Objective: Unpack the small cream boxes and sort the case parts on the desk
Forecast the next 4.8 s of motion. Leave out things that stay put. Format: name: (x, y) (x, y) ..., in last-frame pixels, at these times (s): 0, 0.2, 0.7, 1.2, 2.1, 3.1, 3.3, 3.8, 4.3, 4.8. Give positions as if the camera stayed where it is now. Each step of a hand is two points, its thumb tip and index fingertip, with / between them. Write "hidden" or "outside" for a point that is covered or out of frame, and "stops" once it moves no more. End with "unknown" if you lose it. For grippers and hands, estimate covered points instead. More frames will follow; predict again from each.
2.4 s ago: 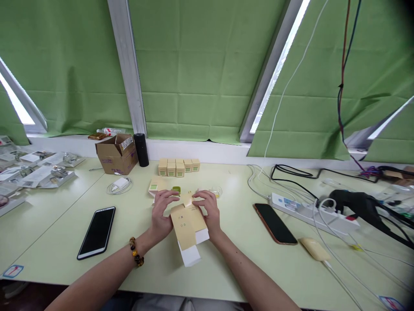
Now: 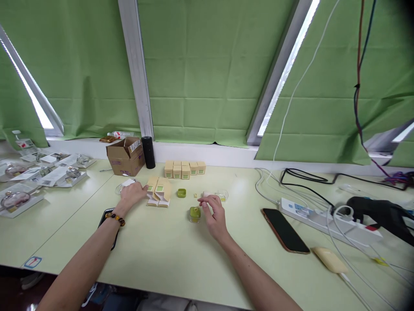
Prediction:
green case shell: (195, 213) (195, 213) (195, 212) (193, 203) (192, 200) (191, 201) (189, 202) (186, 205) (177, 195) (177, 195)
clear plastic case lid: (194, 219) (194, 219) (195, 218) (195, 205) (198, 202) (194, 203) (192, 205) (191, 206) (192, 202) (196, 203)
pale pink case insert: hidden hidden hidden hidden (197, 202) hidden hidden (191, 204) (182, 197) (181, 196)
left hand: (148, 186)/(142, 193) (151, 182)/(148, 185) (187, 204)/(189, 204) (189, 204)/(189, 198) (192, 206)/(193, 195) (187, 198)/(188, 198) (186, 197)/(185, 199) (185, 196)/(183, 200) (177, 194)/(175, 195) (177, 195)/(174, 195)
right hand: (204, 202)/(198, 202) (208, 202)/(203, 199) (196, 222)/(195, 208) (194, 208)/(195, 199) (195, 210)/(201, 194) (199, 201)/(193, 201) (196, 202)/(192, 203) (191, 207)/(191, 202) (196, 206)/(196, 195) (199, 210)/(202, 198)

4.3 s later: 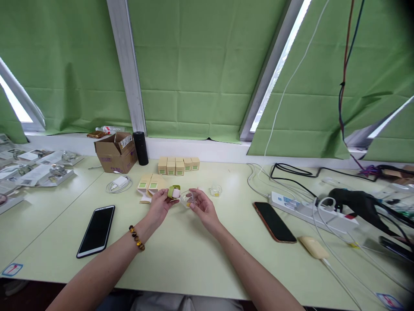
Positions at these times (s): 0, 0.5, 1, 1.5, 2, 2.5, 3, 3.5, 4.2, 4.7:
clear plastic case lid: (187, 199) (190, 200) (196, 190) (221, 179) (227, 190) (226, 190) hidden hidden hidden (226, 192)
right hand: (191, 203)/(191, 191) (194, 207)/(197, 195) (201, 200)/(202, 195) (224, 183)/(223, 185) (233, 195)/(230, 194) (232, 198)/(228, 194) (214, 194)/(211, 185) (208, 192)/(205, 189) (210, 194)/(206, 184) (185, 199)/(186, 187)

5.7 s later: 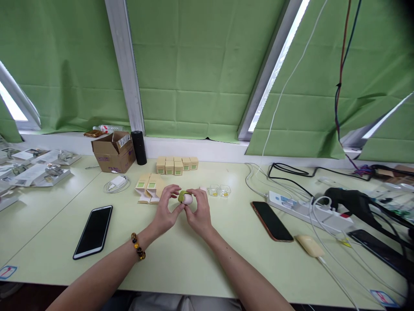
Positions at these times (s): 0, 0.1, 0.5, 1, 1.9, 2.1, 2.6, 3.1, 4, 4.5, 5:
green case shell: (182, 197) (183, 196) (187, 198) (186, 198) (185, 197) (185, 197) (185, 197) (187, 197) (175, 216) stops
pale pink case insert: (188, 199) (185, 199) (182, 197) (183, 198) (181, 197) (180, 196) (179, 195) (167, 185) (187, 182) (195, 186) (196, 188)
left hand: (183, 203)/(180, 190) (183, 204)/(181, 190) (180, 201)/(184, 190) (180, 202)/(187, 191) (178, 201)/(183, 191) (178, 200)/(182, 191) (179, 197)/(181, 191) (166, 185)/(167, 182) (187, 187)/(191, 179) (193, 189)/(196, 184) (196, 192)/(198, 186)
right hand: (187, 204)/(186, 193) (187, 204)/(186, 193) (187, 203)/(183, 190) (187, 199)/(183, 190) (184, 202)/(182, 190) (184, 203)/(183, 190) (185, 201)/(185, 190) (187, 200)/(189, 192) (177, 224)/(174, 213) stops

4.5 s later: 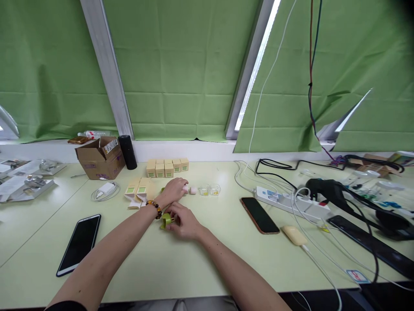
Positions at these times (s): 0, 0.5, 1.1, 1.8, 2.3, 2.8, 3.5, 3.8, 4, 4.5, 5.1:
green case shell: (166, 221) (166, 221) (167, 222) (168, 221) (173, 204) (169, 205) (168, 204) (172, 203) (172, 203) (170, 205) (169, 205)
left hand: (185, 191)/(188, 185) (187, 193)/(189, 187) (194, 192)/(192, 193) (185, 177)/(187, 175) (164, 204)/(167, 192) (169, 211)/(169, 197) (162, 200)/(174, 203) (164, 201)/(167, 198) (164, 203)/(165, 198) (165, 206)/(167, 204) (163, 206)/(165, 207)
right hand: (167, 229)/(165, 217) (167, 229)/(165, 217) (170, 229)/(169, 220) (171, 228)/(166, 218) (176, 208)/(172, 197) (174, 209)/(173, 197) (171, 211)/(170, 196) (172, 208)/(171, 196) (171, 208)/(170, 196) (172, 205)/(170, 198) (166, 213)/(167, 200)

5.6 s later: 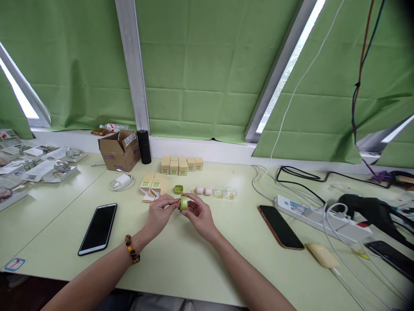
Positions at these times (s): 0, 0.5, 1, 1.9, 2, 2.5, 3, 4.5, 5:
green case shell: (184, 203) (185, 201) (182, 205) (184, 207) (184, 207) (183, 206) (183, 205) (169, 186) (166, 187)
tiny yellow clip: hidden (185, 202) (185, 204) (184, 208) (184, 208) (183, 206) (183, 205) (187, 190) (187, 191)
left hand: (179, 203)/(181, 202) (183, 208)/(183, 192) (182, 210)/(184, 198) (181, 207)/(185, 199) (181, 207)/(185, 198) (181, 207)/(184, 198) (181, 206)/(184, 197) (167, 188)/(167, 191) (162, 186)/(167, 190)
right hand: (182, 210)/(182, 195) (186, 208)/(188, 192) (189, 209)/(182, 202) (190, 206)/(185, 208) (190, 206)/(185, 208) (190, 207)/(186, 209) (190, 207)/(185, 210) (192, 190)/(187, 192) (195, 195)/(192, 196)

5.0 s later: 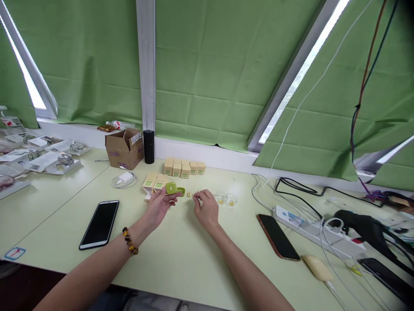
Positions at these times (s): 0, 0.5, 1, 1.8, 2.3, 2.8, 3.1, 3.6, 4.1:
left hand: (167, 187)/(170, 191) (166, 187)/(172, 191) (172, 190)/(171, 191) (172, 187)/(172, 192) (177, 191)/(175, 193) (168, 192)/(171, 187) (168, 193)/(174, 184) (173, 194)/(179, 184) (176, 193)/(183, 184)
right hand: (197, 199)/(194, 199) (188, 218)/(184, 218) stops

